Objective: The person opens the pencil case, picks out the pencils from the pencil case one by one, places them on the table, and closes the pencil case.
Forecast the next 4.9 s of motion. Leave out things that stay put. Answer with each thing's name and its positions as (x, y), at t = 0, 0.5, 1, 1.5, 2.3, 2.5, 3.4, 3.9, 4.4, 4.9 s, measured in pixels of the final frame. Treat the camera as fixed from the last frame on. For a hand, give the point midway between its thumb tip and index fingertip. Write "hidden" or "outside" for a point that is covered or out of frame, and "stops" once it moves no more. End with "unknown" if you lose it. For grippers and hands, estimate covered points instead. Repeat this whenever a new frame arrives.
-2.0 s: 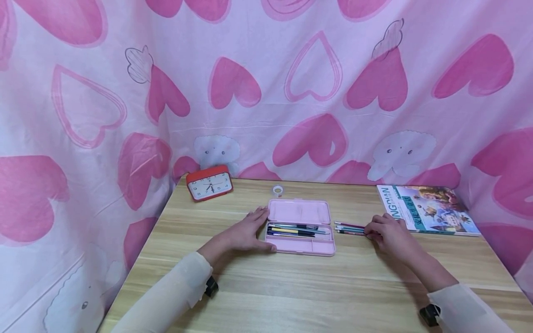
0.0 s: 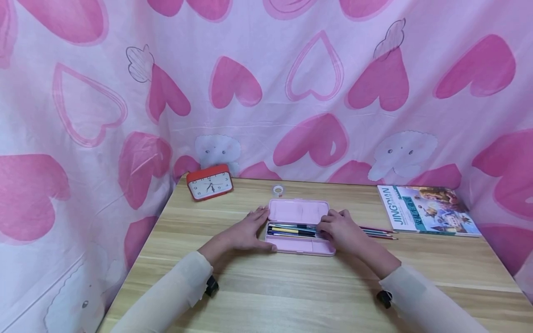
teal pencil: (299, 228) (299, 228) (299, 228) (299, 227) (300, 224) (302, 222) (320, 216) (331, 218) (343, 222) (360, 230)
right hand: (322, 236) (318, 234) (314, 230) (302, 229) (302, 226) (304, 225) (322, 221) (336, 221) (348, 226) (362, 233)

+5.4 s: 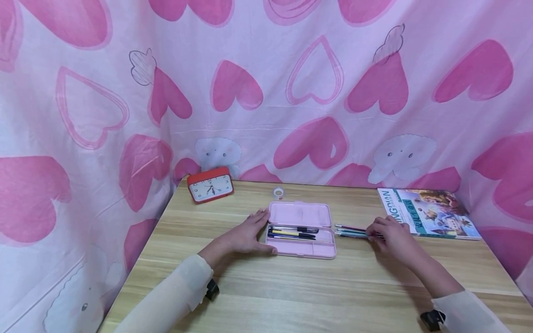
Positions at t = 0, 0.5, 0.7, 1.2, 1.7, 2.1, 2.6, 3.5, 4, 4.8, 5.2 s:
right hand: (371, 241) (372, 243) (372, 243) (371, 244) (372, 244) (372, 244) (361, 231) (325, 239) (322, 245) (317, 245) (312, 244)

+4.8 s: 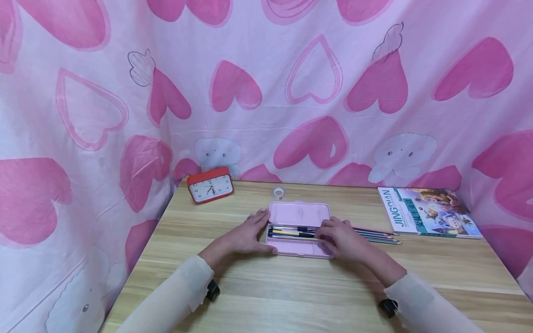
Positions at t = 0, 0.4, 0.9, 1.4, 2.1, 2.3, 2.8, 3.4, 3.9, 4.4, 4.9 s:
cream pencil: hidden (299, 233) (299, 233) (300, 231) (300, 231) (303, 229) (321, 226) (347, 228) (365, 236) (368, 241) (368, 242)
right hand: (317, 245) (313, 243) (308, 242) (299, 240) (299, 238) (305, 235) (326, 230) (352, 233) (367, 239) (373, 244) (373, 245)

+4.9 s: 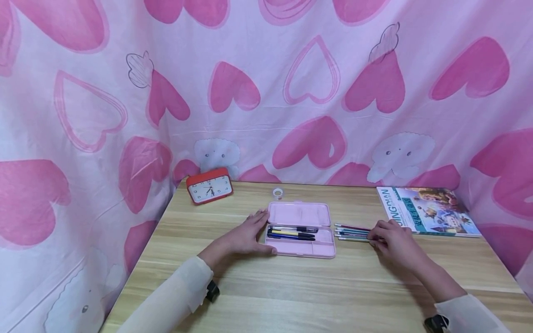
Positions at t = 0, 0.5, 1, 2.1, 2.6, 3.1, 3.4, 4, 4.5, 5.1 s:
lavender pencil: hidden hidden hidden hidden hidden (298, 234) (298, 234) (298, 232) (299, 230) (306, 225)
right hand: (372, 245) (372, 245) (354, 237) (317, 246) (317, 246) (316, 243) (312, 239) (294, 237) (291, 236) (306, 228)

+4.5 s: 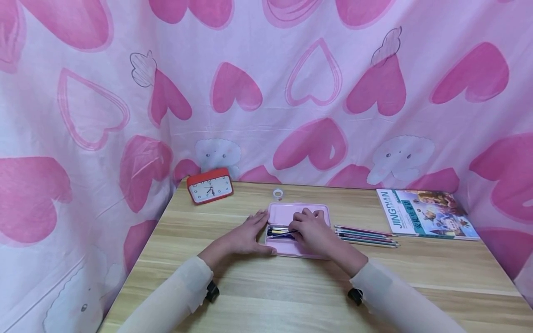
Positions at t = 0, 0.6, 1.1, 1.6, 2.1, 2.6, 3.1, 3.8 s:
lavender pencil: (299, 231) (306, 226) (331, 226) (355, 232) (367, 243) stops
right hand: (292, 237) (307, 229) (331, 228) (355, 235) (366, 246) (367, 249) (368, 250) (335, 220)

